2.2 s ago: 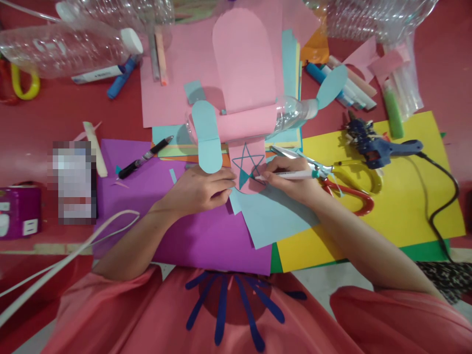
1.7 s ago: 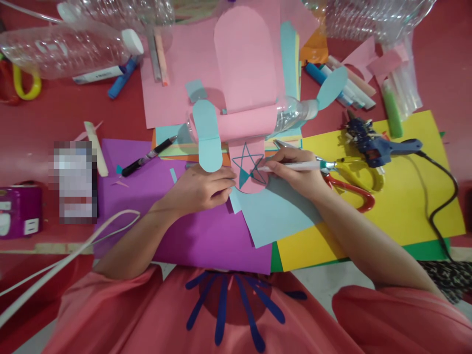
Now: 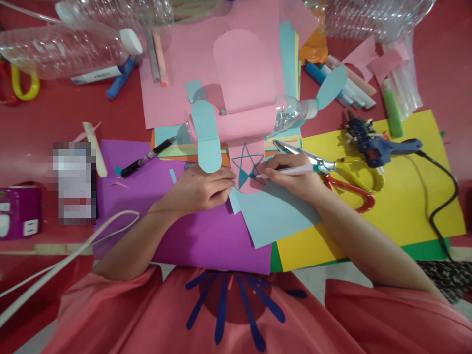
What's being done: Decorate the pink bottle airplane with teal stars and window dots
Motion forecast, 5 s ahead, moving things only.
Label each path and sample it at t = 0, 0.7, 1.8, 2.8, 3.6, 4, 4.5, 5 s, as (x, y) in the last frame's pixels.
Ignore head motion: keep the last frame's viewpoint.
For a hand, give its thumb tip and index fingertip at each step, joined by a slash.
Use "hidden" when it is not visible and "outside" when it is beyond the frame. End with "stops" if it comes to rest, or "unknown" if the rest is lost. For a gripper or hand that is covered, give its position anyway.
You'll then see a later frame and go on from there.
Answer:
right hand: (261, 171)/(270, 180) (260, 168)/(268, 177) (265, 171)/(274, 180) (265, 170)/(277, 178) (266, 162)/(263, 167) (262, 166)/(274, 174) (263, 170)/(277, 178) (267, 169)/(279, 177)

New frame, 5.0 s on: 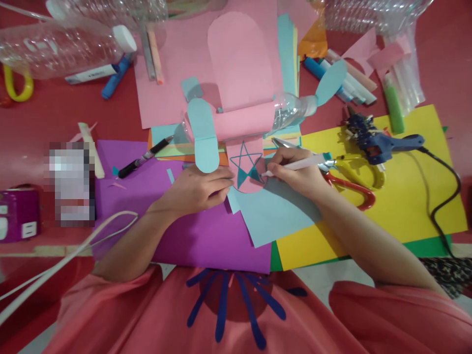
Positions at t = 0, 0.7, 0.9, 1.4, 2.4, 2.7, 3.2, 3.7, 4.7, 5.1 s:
white marker with teal tip: (296, 165) (294, 170) (299, 165) (294, 169) (294, 168) (295, 169) (294, 170) (296, 162) (274, 164) (275, 165)
right hand: (266, 168)/(279, 175) (265, 175)/(281, 180) (268, 169)/(282, 177) (262, 168)/(281, 177) (264, 170)/(278, 178) (263, 168)/(280, 178) (264, 170)/(282, 178) (261, 162)/(265, 167) (251, 162)/(253, 169) (253, 162)/(252, 168)

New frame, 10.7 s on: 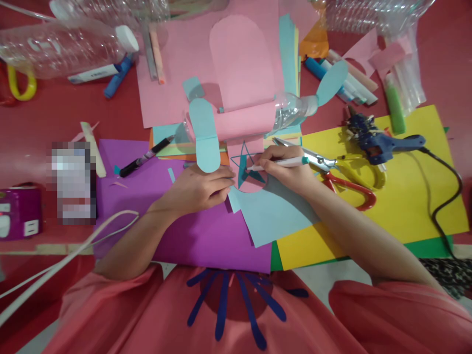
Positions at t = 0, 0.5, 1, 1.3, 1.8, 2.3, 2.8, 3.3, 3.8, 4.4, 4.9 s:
white marker with teal tip: (278, 164) (281, 157) (280, 161) (279, 165) (282, 158) (281, 159) (281, 165) (280, 163) (283, 156) (283, 161) (286, 158)
right hand: (259, 162)/(263, 172) (262, 152)/(259, 160) (259, 158)/(260, 168) (260, 164)/(261, 174) (264, 153)/(263, 162) (261, 156)/(263, 165) (262, 164)/(263, 174) (261, 161)/(262, 171) (265, 151)/(262, 159) (264, 159)/(264, 167) (269, 153)/(268, 162)

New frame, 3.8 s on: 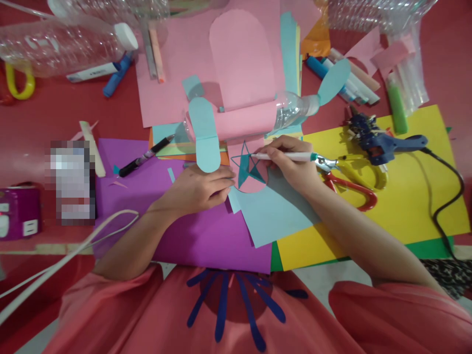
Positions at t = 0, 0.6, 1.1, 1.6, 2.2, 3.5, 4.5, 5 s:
right hand: (265, 150)/(262, 159) (264, 159)/(264, 168) (269, 153)/(268, 162) (268, 157)/(268, 166) (272, 148)/(265, 162) (258, 157)/(267, 166) (260, 158)/(272, 168) (263, 155)/(273, 166)

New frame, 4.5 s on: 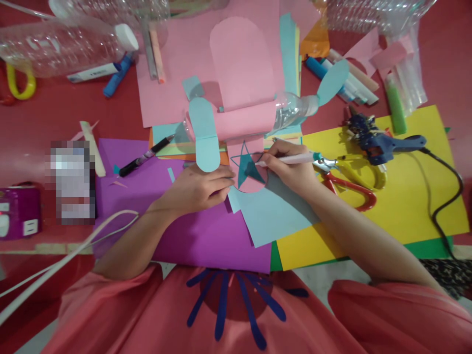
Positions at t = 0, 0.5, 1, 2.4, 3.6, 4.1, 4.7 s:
white marker with teal tip: (288, 159) (292, 158) (281, 161) (267, 165) (269, 165) stops
right hand: (260, 158)/(271, 168) (263, 155)/(273, 166) (258, 159)/(254, 161) (249, 167)/(248, 168) (251, 163)/(251, 167) (252, 163)/(253, 168) (252, 163)/(256, 168)

